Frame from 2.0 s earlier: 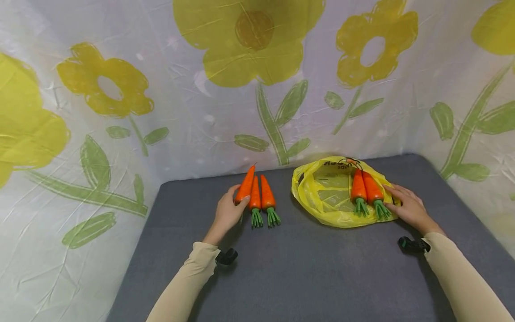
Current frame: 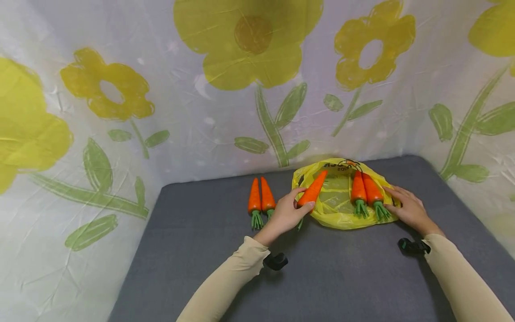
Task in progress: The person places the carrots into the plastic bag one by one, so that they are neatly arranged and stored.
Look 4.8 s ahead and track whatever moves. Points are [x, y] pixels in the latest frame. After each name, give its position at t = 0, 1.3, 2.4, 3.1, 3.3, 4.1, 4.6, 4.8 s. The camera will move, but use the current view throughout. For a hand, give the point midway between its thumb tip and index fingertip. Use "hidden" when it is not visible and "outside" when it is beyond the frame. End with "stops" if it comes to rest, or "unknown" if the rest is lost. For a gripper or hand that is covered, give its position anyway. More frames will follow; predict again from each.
orange toy carrot: [312, 191] [335, 188] [346, 186] stops
left hand: [305, 195] [329, 190] [340, 187] stops

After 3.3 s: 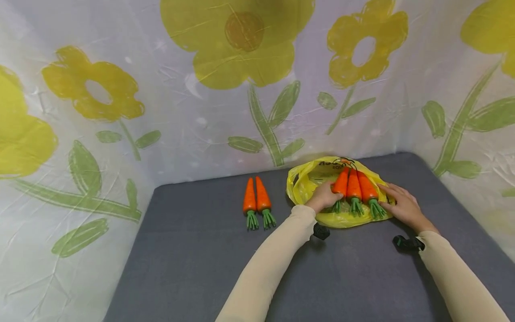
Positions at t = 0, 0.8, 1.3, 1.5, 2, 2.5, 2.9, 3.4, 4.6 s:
left hand: [334, 188] [334, 190] [334, 189] [334, 189] [331, 187] [334, 187] [324, 197] [274, 191] [238, 198]

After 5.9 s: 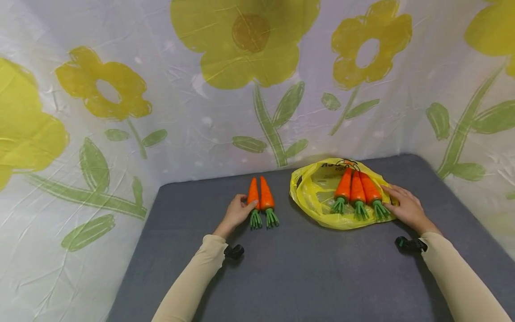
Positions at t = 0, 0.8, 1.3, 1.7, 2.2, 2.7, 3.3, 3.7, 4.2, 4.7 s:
orange toy carrot: [253, 198] [252, 197] [250, 195] [252, 196] [251, 197] [250, 196] [252, 195] [257, 191] [276, 193] [295, 194]
left hand: [247, 199] [246, 198] [246, 197] [246, 198] [245, 197] [245, 197] [246, 197] [253, 195] [269, 197] [288, 200]

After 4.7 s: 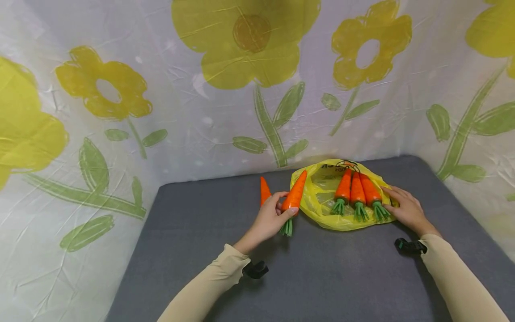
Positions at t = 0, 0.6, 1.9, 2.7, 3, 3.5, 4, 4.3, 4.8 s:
orange toy carrot: [295, 194] [310, 197] [321, 189] [326, 186] [328, 187] stops
left hand: [288, 201] [303, 201] [315, 190] [321, 188] [322, 190] stops

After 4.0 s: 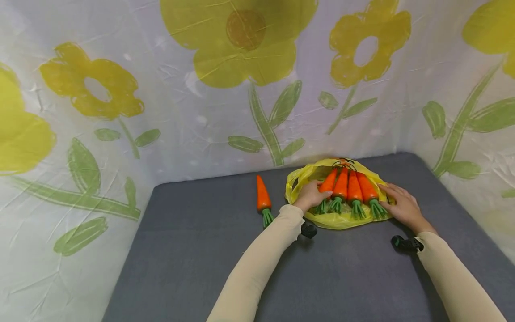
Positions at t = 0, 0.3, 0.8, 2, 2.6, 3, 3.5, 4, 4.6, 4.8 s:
left hand: [321, 187] [321, 186] [323, 189] [317, 192] [288, 192] [259, 189] [249, 194] [250, 200] [254, 202] [255, 202]

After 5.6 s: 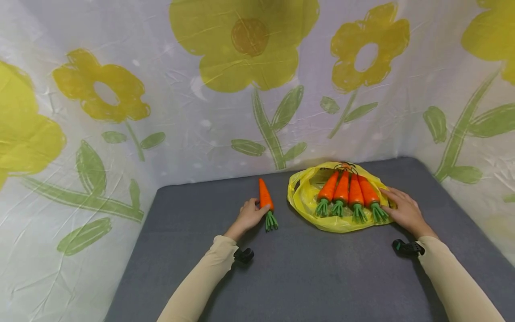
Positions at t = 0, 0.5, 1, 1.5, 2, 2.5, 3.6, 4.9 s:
orange toy carrot: [266, 199] [267, 198] [270, 197] [269, 194] [274, 190] [281, 192] [301, 203] [305, 205]
left hand: [259, 202] [262, 201] [264, 201] [264, 199] [270, 195] [278, 198] [294, 207] [299, 211]

